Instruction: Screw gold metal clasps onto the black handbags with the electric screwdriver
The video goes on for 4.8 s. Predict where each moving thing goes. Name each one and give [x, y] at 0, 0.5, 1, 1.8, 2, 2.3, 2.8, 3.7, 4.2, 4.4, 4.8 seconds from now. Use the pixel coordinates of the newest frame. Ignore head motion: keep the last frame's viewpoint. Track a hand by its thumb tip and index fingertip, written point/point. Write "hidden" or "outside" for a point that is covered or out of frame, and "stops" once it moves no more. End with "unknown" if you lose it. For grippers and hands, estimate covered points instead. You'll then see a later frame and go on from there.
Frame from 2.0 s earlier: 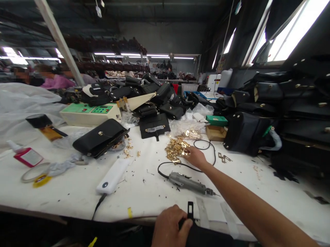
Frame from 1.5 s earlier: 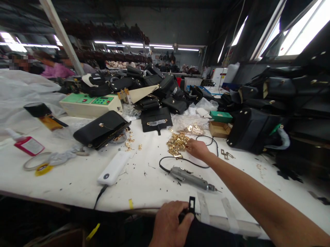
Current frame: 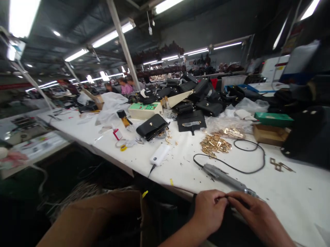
black handbag with beige lining: [232, 231] [217, 215] [229, 237] outside outside outside outside outside outside outside [233, 243]
gold metal clasp: hidden hidden hidden [230, 200] [230, 201] [229, 201] [228, 202] [227, 201] [229, 203] [227, 201] [223, 188]
left hand: [226, 200]/[232, 201] [227, 205]/[229, 201] [228, 204]/[230, 202] [228, 197]/[230, 203] [229, 199]/[231, 204] [228, 205]/[231, 206] [224, 209]/[231, 206] [226, 208]/[230, 205] [226, 208]/[230, 209] [224, 207]/[229, 204] [219, 203]/[225, 198]

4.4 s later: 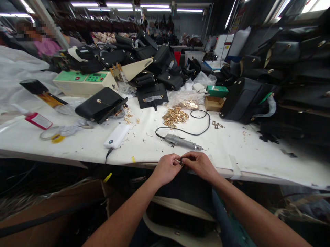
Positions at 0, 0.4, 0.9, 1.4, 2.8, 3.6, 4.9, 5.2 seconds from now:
black handbag with beige lining: [184, 196] [184, 189] [184, 187] [183, 187] [184, 186] [183, 170] [183, 179] [182, 185]
gold metal clasp: [181, 162] [179, 153] stops
gold clasp backing plate: [216, 126] [216, 126] [216, 126] [216, 126] [216, 126] [215, 123] [205, 128] [177, 150]
left hand: [179, 167]/[183, 164] [175, 166]/[180, 160] [177, 165]/[181, 159] [177, 164]/[181, 159] [177, 164]/[181, 158] [174, 163]/[178, 157] [176, 164]/[180, 159] [177, 165]/[180, 159]
right hand: [183, 160]/[181, 162] [179, 151]/[178, 154] [180, 150]/[177, 153] [181, 153]/[178, 152] [182, 155]/[180, 152] [212, 126]/[210, 124] [207, 129]/[205, 130] [179, 148]/[177, 150]

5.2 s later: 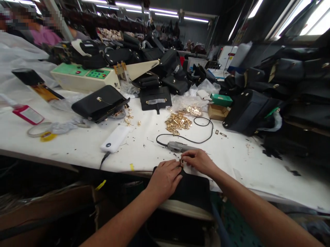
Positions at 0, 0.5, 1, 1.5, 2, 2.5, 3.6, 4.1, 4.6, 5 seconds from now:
black handbag with beige lining: [185, 200] [185, 201] [185, 200] [186, 195] [186, 195] [186, 195] [189, 180] stops
gray electric screwdriver: [184, 148] [184, 148] [184, 148] [184, 148] [184, 148] [184, 148] [248, 120] [244, 120] [230, 118] [231, 118]
right hand: [184, 158]/[181, 160] [183, 160]/[180, 162] [182, 160]/[180, 162] [185, 159]/[182, 161] [184, 159]/[181, 160] [187, 153]/[184, 152] [242, 114]/[242, 120] [235, 116]/[235, 121] [223, 113]/[224, 119] [224, 112]/[225, 118]

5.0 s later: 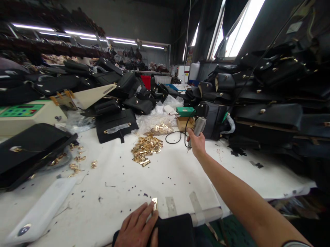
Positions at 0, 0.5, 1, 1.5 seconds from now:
black handbag with beige lining: [168, 235] outside outside outside
gold clasp backing plate: [155, 204] [155, 209] [155, 212] [155, 212]
gray electric screwdriver: [196, 132] [184, 165] [173, 182] [173, 181]
left hand: [150, 226]/[158, 212] [160, 232]/[160, 217] [161, 234]/[162, 217] [158, 231]/[162, 217]
right hand: [188, 129]/[192, 133] [176, 157]/[179, 161] [164, 176]/[168, 181] [164, 175]/[168, 180]

